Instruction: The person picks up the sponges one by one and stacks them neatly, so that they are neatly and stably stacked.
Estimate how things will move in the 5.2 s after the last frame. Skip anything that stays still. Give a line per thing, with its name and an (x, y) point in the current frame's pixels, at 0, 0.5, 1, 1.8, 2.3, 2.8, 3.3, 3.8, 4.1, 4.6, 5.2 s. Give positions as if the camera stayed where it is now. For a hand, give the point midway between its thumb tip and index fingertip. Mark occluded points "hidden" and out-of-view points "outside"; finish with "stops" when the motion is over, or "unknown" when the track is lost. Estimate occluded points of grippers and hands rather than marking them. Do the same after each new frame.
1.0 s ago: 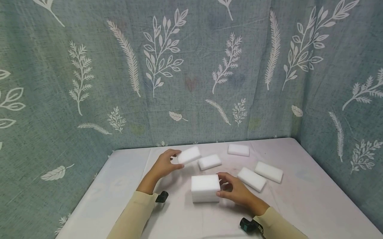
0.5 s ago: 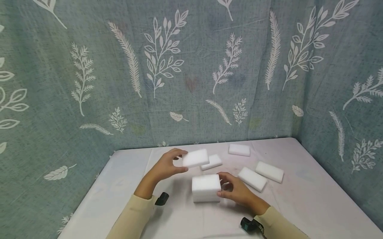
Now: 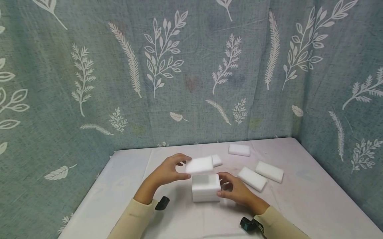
white rectangular sponge: (199, 165) (202, 170) (204, 173) (206, 176) stops
left hand: (185, 168) (187, 172) (188, 175) (190, 177) (191, 179) (191, 179) (191, 180) (191, 179) (191, 180) (190, 180) (191, 184)

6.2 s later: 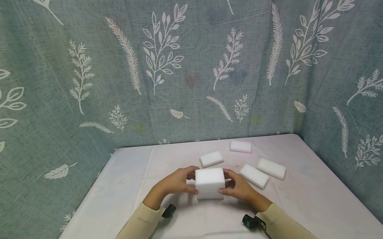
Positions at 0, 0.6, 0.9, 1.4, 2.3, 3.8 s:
right hand: (211, 180) (212, 179) (216, 172) (215, 155) (211, 153) (209, 158)

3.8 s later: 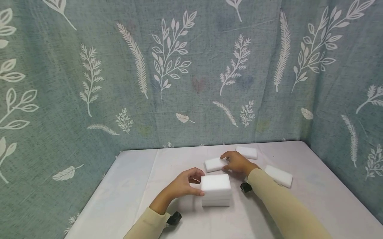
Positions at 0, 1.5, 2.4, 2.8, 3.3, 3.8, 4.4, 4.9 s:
white rectangular sponge: (216, 164) (225, 167) (221, 164) (218, 170) (216, 176) (216, 178) stops
right hand: (214, 163) (225, 168) (221, 166) (218, 172) (216, 177) stops

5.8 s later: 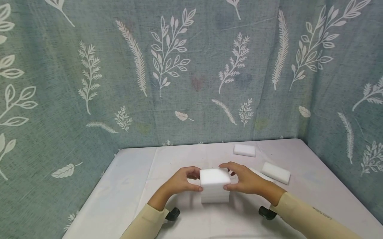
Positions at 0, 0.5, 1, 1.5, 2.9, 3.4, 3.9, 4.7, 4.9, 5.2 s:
white rectangular sponge: hidden hidden hidden (251, 180) (256, 179) (253, 174) (246, 168) (236, 165) (236, 165) (239, 162)
right hand: (214, 177) (215, 177) (224, 177) (234, 178) (251, 183) (249, 176) (242, 169) (232, 167) (232, 167) (234, 163)

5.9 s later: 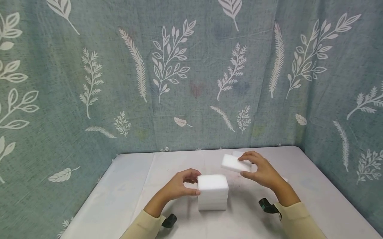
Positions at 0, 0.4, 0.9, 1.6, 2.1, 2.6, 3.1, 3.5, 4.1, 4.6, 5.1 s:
white rectangular sponge: (236, 164) (234, 165) (226, 169) (218, 173) (216, 175) (214, 176) stops
right hand: (232, 166) (229, 167) (222, 172) (216, 176) (214, 177) stops

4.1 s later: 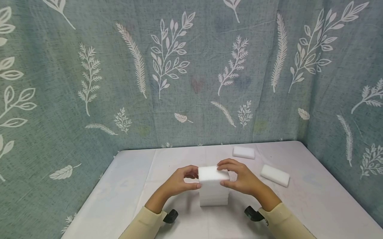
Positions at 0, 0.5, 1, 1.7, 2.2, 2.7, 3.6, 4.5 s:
right hand: (211, 176) (212, 174) (212, 175) (218, 172) (233, 167) (248, 162) (261, 167) (266, 173)

